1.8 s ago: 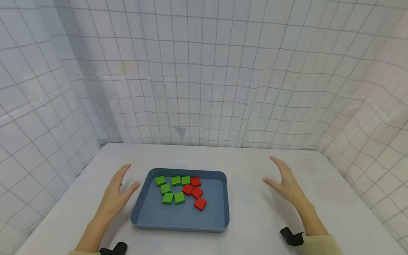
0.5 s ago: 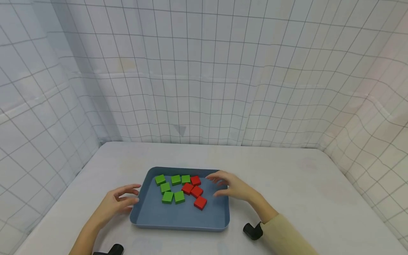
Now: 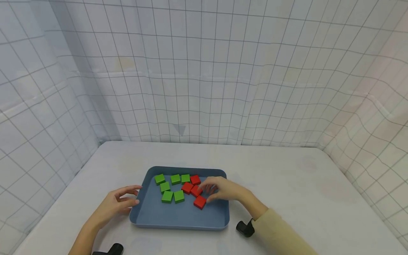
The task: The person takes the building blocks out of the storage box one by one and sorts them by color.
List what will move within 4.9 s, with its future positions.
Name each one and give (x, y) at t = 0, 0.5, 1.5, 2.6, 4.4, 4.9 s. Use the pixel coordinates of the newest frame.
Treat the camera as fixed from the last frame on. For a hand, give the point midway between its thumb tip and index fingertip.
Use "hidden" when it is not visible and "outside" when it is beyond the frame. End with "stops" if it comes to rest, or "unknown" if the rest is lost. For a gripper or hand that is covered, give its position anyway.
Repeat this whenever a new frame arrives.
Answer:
red square block: (200, 203) (200, 203) (200, 202) (234, 175) (237, 179) (237, 180)
right hand: (196, 196) (195, 200) (196, 200) (229, 176) (233, 180) (230, 173)

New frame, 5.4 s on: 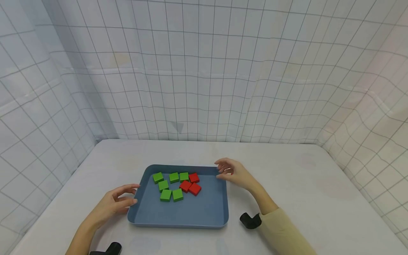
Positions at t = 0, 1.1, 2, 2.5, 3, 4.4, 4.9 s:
red square block: (195, 189) (195, 189) (195, 190) (195, 189) (204, 180) (248, 174) (246, 176)
right hand: (210, 171) (190, 187) (191, 190) (192, 189) (201, 181) (244, 175) (243, 178)

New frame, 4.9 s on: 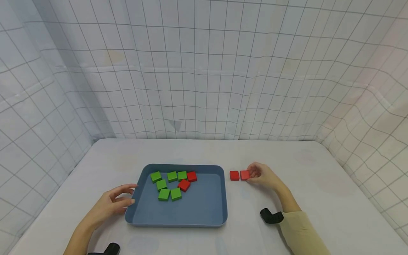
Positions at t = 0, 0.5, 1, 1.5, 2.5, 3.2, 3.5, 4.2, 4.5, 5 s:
right hand: (242, 177) (241, 177) (241, 176) (231, 166) (195, 175) (189, 176) (188, 176) (187, 179) (188, 179) (189, 176)

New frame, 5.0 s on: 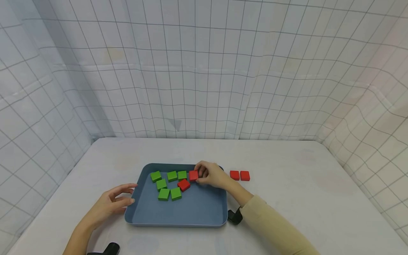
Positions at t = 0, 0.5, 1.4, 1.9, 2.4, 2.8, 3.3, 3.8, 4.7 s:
red square block: (194, 175) (200, 171) (235, 167) (252, 169) (256, 172) (255, 175) stops
right hand: (189, 176) (196, 172) (231, 168) (247, 170) (252, 174) (251, 176) (251, 177) (250, 176) (226, 163)

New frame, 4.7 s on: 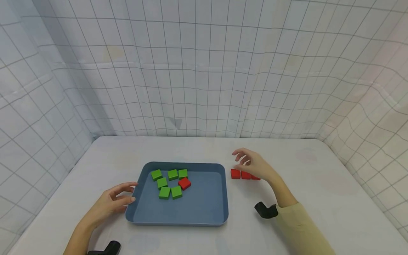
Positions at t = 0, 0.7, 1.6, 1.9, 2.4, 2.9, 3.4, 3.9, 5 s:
red square block: (185, 183) (185, 183) (185, 183) (185, 183) (185, 183) (185, 184) (185, 184) (185, 176) (226, 161)
right hand: (227, 162) (196, 163) (181, 166) (178, 171) (178, 182) (180, 183) (180, 183) (181, 176) (221, 163)

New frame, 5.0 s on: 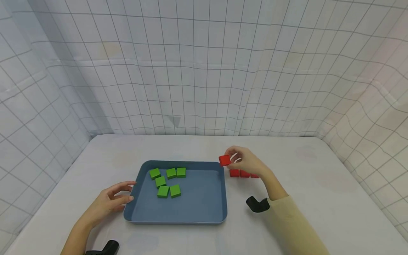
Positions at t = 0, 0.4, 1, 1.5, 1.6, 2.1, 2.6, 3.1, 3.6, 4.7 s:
red square block: (224, 160) (246, 160) (266, 167) (266, 171) (265, 172) stops
right hand: (220, 162) (240, 161) (261, 168) (260, 173) (260, 173) (260, 174) (259, 174) (253, 164) (224, 156) (178, 168)

